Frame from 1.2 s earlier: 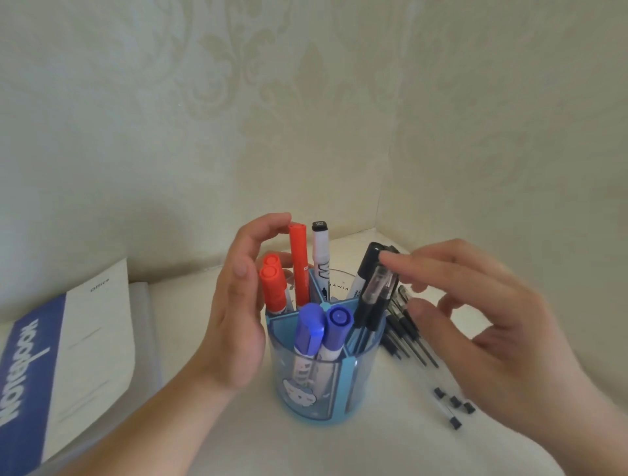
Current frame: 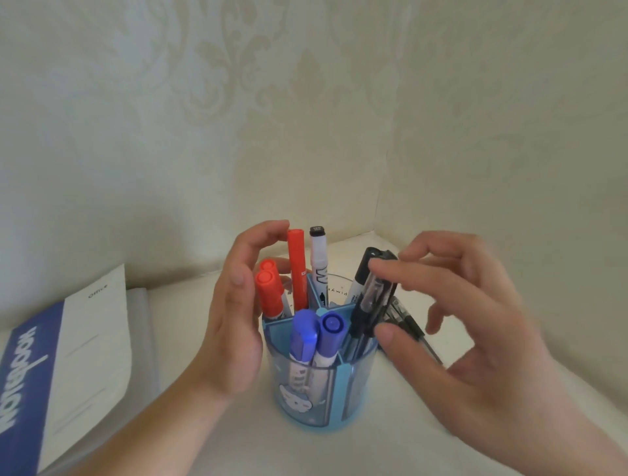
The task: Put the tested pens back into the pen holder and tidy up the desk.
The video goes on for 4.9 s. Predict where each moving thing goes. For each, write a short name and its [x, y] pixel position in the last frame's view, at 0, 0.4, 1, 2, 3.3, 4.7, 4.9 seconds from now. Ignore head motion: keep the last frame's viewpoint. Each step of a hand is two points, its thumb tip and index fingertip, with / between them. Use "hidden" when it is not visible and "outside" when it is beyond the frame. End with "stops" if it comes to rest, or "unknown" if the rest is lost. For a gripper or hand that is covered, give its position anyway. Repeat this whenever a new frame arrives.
black-capped clear gel pen: hidden [435, 357] [453, 378] [369, 308] hidden hidden hidden
black-capped clear gel pen: [415, 363] [415, 363] [415, 363] [415, 363] [414, 363] [358, 319] [358, 319]
black-capped clear gel pen: [401, 356] [401, 356] [401, 356] [401, 356] [401, 356] [401, 356] [405, 378]
right hand: [382, 318]/[374, 259] [415, 311]/[407, 289] [427, 343]/[399, 292] [404, 316]/[394, 290] [392, 326]/[377, 302] [384, 324]/[383, 293] [384, 337]/[369, 309]

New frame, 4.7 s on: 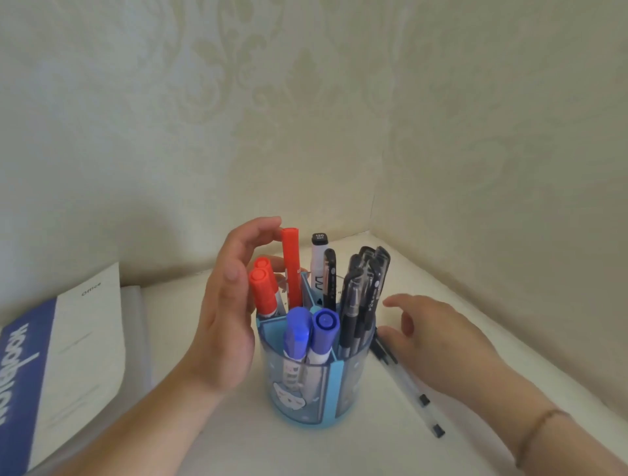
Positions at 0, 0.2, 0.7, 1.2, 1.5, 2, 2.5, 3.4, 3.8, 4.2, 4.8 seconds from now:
blue pen holder: [315, 366] [315, 366] [315, 366] [315, 366] [315, 366] [315, 366] [315, 366] [361, 325] [384, 255] [372, 225] [383, 226]
black-capped clear gel pen: [391, 357] [397, 377] [436, 322] [478, 267] [366, 308] [376, 314] hidden hidden hidden hidden hidden
black-capped clear gel pen: [401, 381] [401, 381] [401, 381] [401, 381] [401, 381] [407, 399] [425, 271] hidden hidden hidden hidden
blue and white notebook: [58, 371] [58, 371] [58, 371] [58, 371] [58, 371] [58, 371] [58, 371] [58, 371] [58, 371] [58, 371] [62, 356]
left hand: [248, 254]/[281, 222] [244, 255]/[281, 222] [244, 255]/[281, 222] [248, 251]/[281, 222] [248, 256]/[282, 224] [243, 251]/[278, 220] [250, 256]/[282, 225] [358, 353]/[332, 258] [399, 268]/[363, 222] [386, 238]/[347, 209] [55, 334]/[69, 313]
right hand: [377, 323]/[377, 293] [377, 336]/[363, 308] [430, 306]/[419, 231] [453, 288]/[473, 209] [386, 315]/[364, 255] [389, 363]/[365, 327] [362, 319]/[408, 236] [357, 368]/[404, 245] [391, 300]/[417, 254] [396, 287]/[430, 228] [101, 385]/[104, 342]

